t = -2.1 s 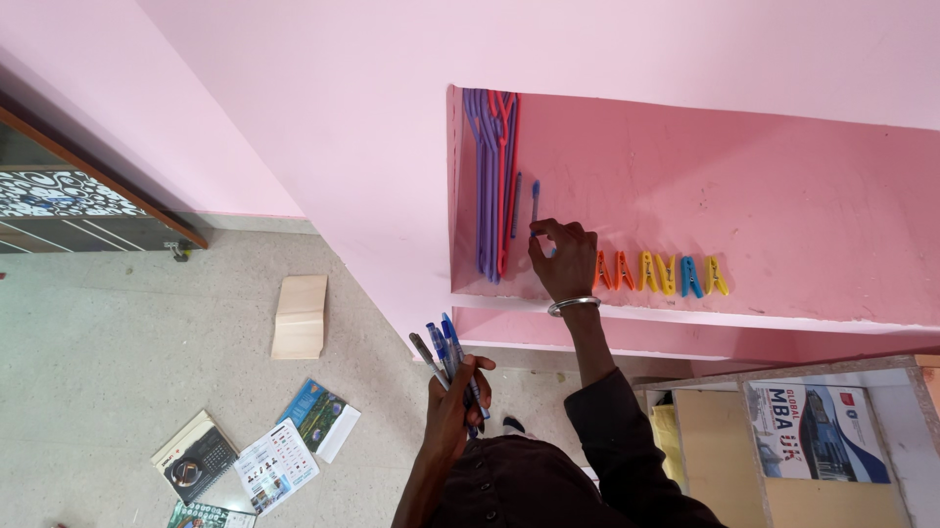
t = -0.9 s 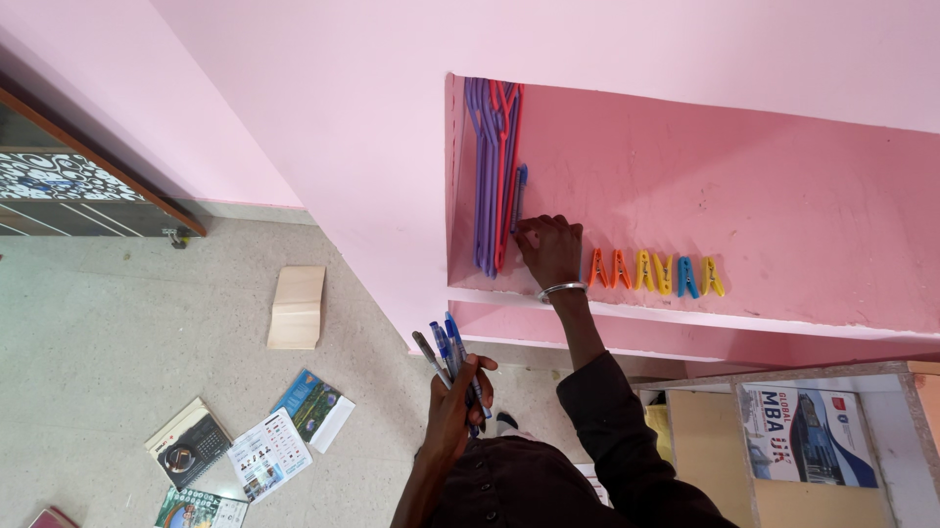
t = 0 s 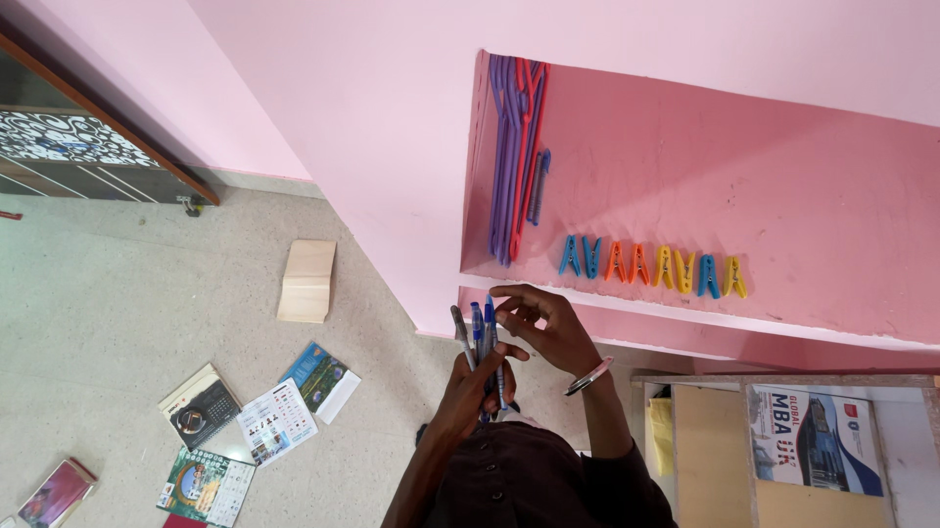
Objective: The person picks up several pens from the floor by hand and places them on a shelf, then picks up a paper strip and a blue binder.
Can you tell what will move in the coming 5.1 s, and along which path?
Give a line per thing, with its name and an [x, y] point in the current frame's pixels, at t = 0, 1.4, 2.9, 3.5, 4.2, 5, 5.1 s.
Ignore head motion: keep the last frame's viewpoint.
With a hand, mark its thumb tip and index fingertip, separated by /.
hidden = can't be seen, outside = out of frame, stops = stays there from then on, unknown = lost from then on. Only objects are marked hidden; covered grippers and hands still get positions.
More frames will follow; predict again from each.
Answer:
blue pen: [491, 330] [541, 216] [550, 190] stops
clear pen with blue cap: hidden hidden hidden [484, 344] [495, 352] [575, 228] [580, 210]
left hand: [500, 343]/[524, 362] [489, 340]/[513, 357] [484, 344]/[507, 359] [481, 335]/[503, 348] [488, 339]/[513, 357] [483, 339]/[505, 356] [484, 338]/[505, 355]
right hand: [501, 317]/[494, 292] [540, 228]/[548, 215] [543, 189]/[549, 187] [510, 315]/[509, 296] [499, 307]/[501, 304] [602, 250]/[612, 248] [590, 240]/[601, 237]

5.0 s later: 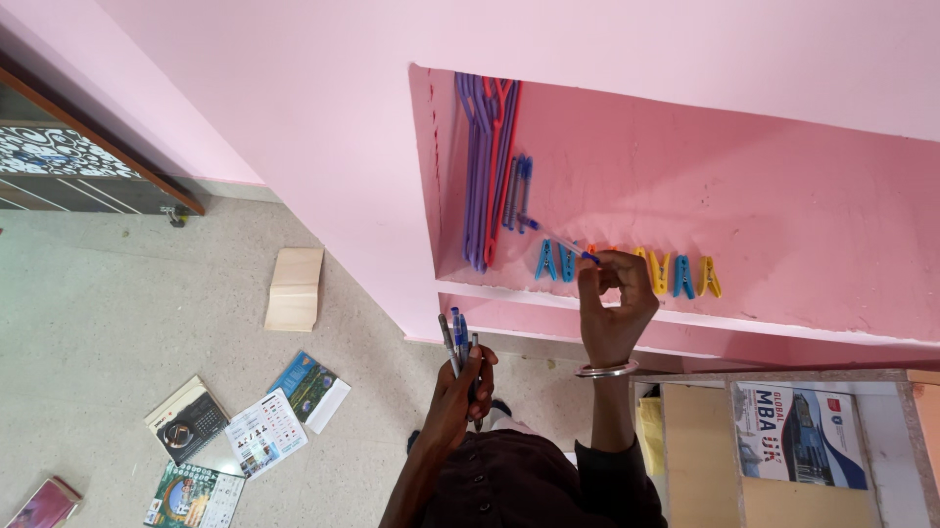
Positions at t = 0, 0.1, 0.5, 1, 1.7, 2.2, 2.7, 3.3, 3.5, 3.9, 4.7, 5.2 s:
clear pen with blue cap: [558, 239] [564, 221] [542, 196] [537, 205] [529, 208] [528, 231] stops
grey pen with black cap: [476, 374] [475, 374] [474, 375] [474, 375] [479, 377] [480, 377] [493, 376] [534, 306] [566, 231] [543, 236] stops
blue pen: hidden hidden hidden hidden hidden hidden hidden hidden hidden hidden [499, 364] [526, 357]
grey pen with black cap: [451, 352] [450, 350] [447, 350] [448, 352] [452, 351] [455, 348] [469, 347] [470, 363] [472, 377] [476, 377] [483, 371] [511, 356]
left hand: [471, 349]/[493, 366] [472, 349]/[493, 365] [471, 348]/[492, 365] [472, 348]/[492, 366] [475, 349]/[497, 366] [475, 348]/[494, 353] [484, 344]/[502, 363] [484, 358]/[509, 371] [486, 369]/[511, 382] [490, 373]/[514, 384] [494, 371]/[523, 377] [520, 357]/[538, 387]
right hand: [585, 260]/[595, 258] [574, 251]/[585, 248] [539, 231]/[547, 225] [538, 232]/[543, 221] [534, 230]/[534, 206] [534, 241]/[539, 220] [499, 337]/[496, 322] [566, 281]/[565, 277] [577, 253]/[583, 247] [538, 268]/[542, 264] [541, 268]/[543, 253] [530, 341]/[529, 333]

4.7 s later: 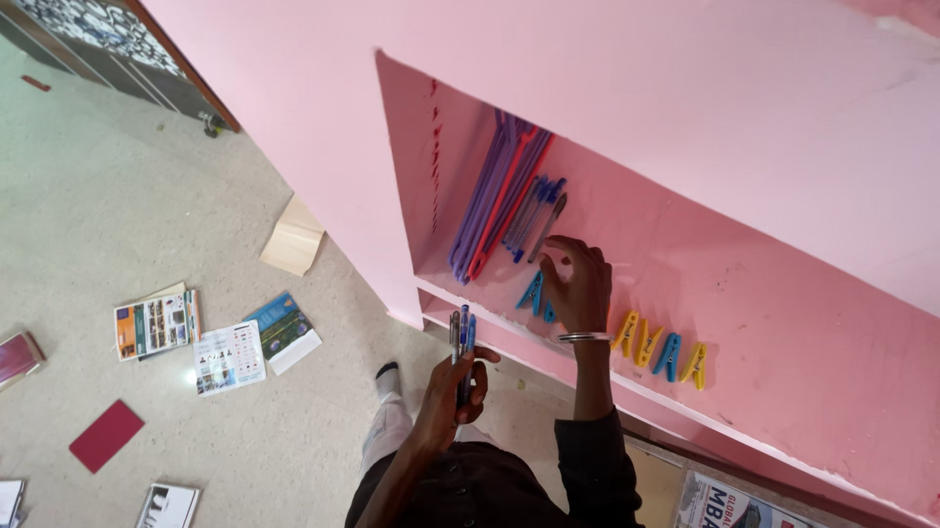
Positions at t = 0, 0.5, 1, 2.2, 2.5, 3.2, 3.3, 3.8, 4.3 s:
grey pen with black cap: [548, 227] [543, 251] stops
blue pen: [472, 345] [499, 343] [526, 324] [555, 220] [552, 221] [553, 287] stops
clear pen with blue cap: hidden hidden [507, 323] [481, 342] [477, 345] [451, 377] [443, 393] [392, 506] outside
grey pen with black cap: [455, 348] [487, 339] [493, 340] [471, 353] [468, 355] [451, 370] [447, 382] [413, 448] outside
left hand: [465, 350]/[494, 363] [495, 342]/[507, 377] [504, 343]/[532, 354] [482, 357]/[514, 360] [475, 355]/[511, 358] [450, 373]/[480, 395] [444, 388]/[473, 409] [410, 453]/[442, 451] outside
right hand: [541, 258]/[547, 243] [507, 328]/[509, 321] [525, 329]/[528, 321] [551, 227]/[560, 213] [547, 228]/[559, 214] [464, 363]/[465, 349] [457, 372]/[456, 361] [428, 431]/[429, 419] [391, 525]/[406, 518]

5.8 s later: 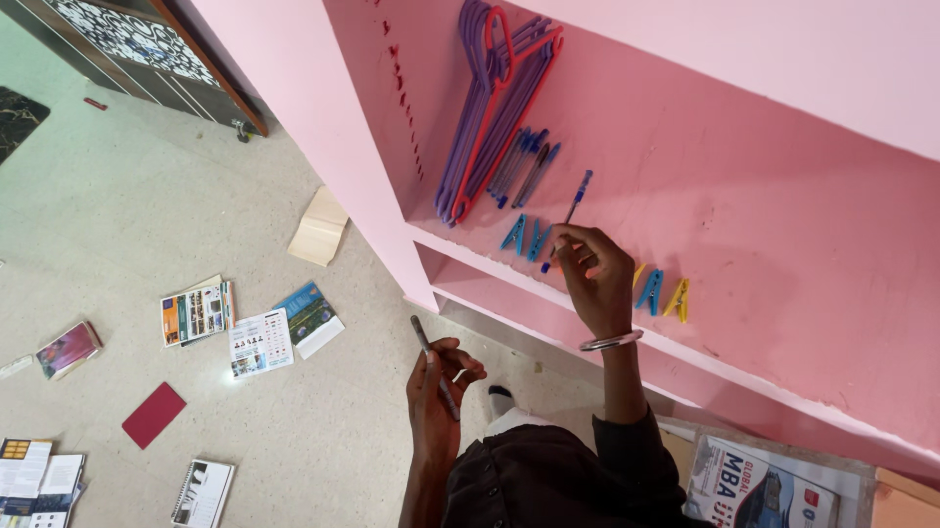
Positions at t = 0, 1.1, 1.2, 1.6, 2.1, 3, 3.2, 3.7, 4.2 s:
clear pen with blue cap: [568, 220] [550, 176] stops
grey pen with black cap: [435, 367] [449, 343] [450, 342] [502, 290] [543, 259] [514, 233] [519, 235] [548, 199] [548, 189]
left hand: [429, 354]/[457, 344] [438, 337]/[467, 330] [441, 335]/[469, 327] [491, 284]/[518, 272] [537, 274]/[553, 257] [483, 255]/[462, 233] [485, 245]/[481, 238] [516, 230]/[509, 220] [514, 264]/[489, 234]
right hand: [560, 244]/[557, 229] [539, 208]/[540, 197] [539, 208]/[541, 197] [551, 268]/[553, 263] [540, 290]/[539, 280] [551, 237]/[548, 223] [544, 240]/[543, 229] [563, 197]/[560, 184] [552, 272]/[550, 254]

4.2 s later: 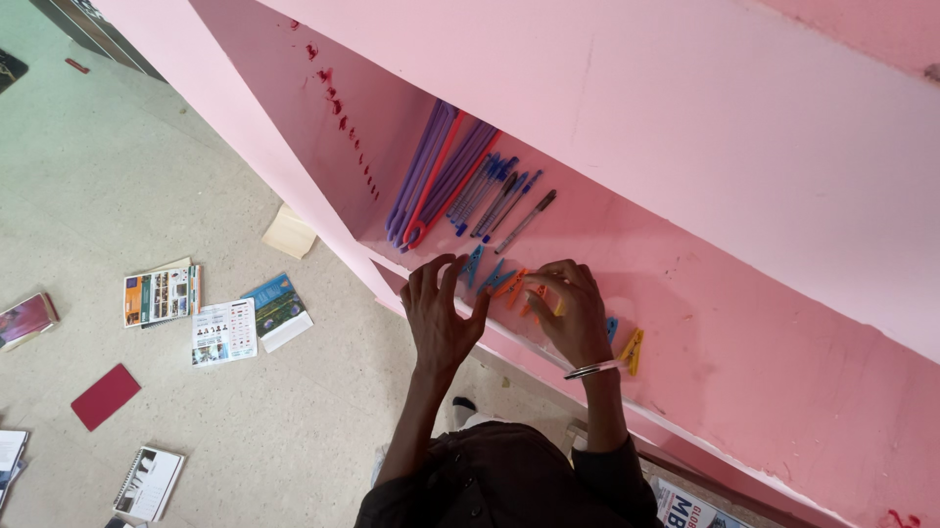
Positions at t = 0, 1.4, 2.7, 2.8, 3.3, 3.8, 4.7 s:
left hand: [488, 288]/[463, 256] [490, 294]/[476, 283] outside/[292, 470] outside outside outside outside
right hand: [527, 297]/[525, 278] [517, 308]/[510, 289] [320, 469]/[260, 470] [282, 514]/outside outside outside outside

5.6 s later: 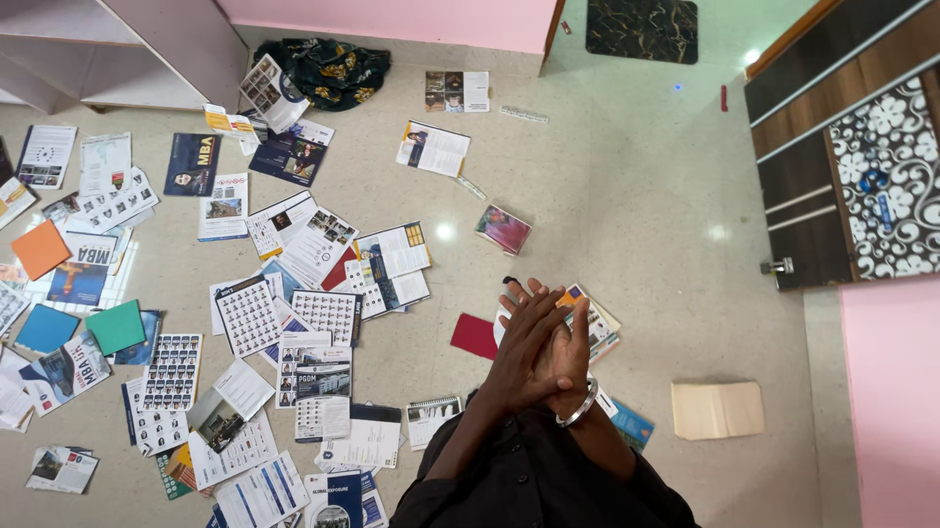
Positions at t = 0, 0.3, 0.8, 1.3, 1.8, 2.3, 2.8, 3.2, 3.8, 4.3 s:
floral patterned paper strip: [524, 114] [524, 114] [524, 114] [524, 114] [524, 114] [524, 114] [524, 114] [538, 108] [545, 119] [522, 141]
left hand: [577, 383]/[565, 305] [585, 258]/[567, 201] [596, 133]/[572, 80] [547, 35]/[528, 18] [524, 12]/[513, 11] [538, 83]/[519, 89] [546, 134]/[530, 139] [541, 143]/[535, 151] [541, 145]/[535, 150] [535, 141]/[527, 145]
right hand: [594, 307]/[530, 279] [587, 189]/[526, 186] [571, 78]/[529, 100] outside/[494, 32] outside/[486, 24] [530, 74]/[522, 87] [542, 130]/[544, 125] [534, 109]/[539, 90] [545, 117]/[543, 118] [531, 140]/[526, 143]

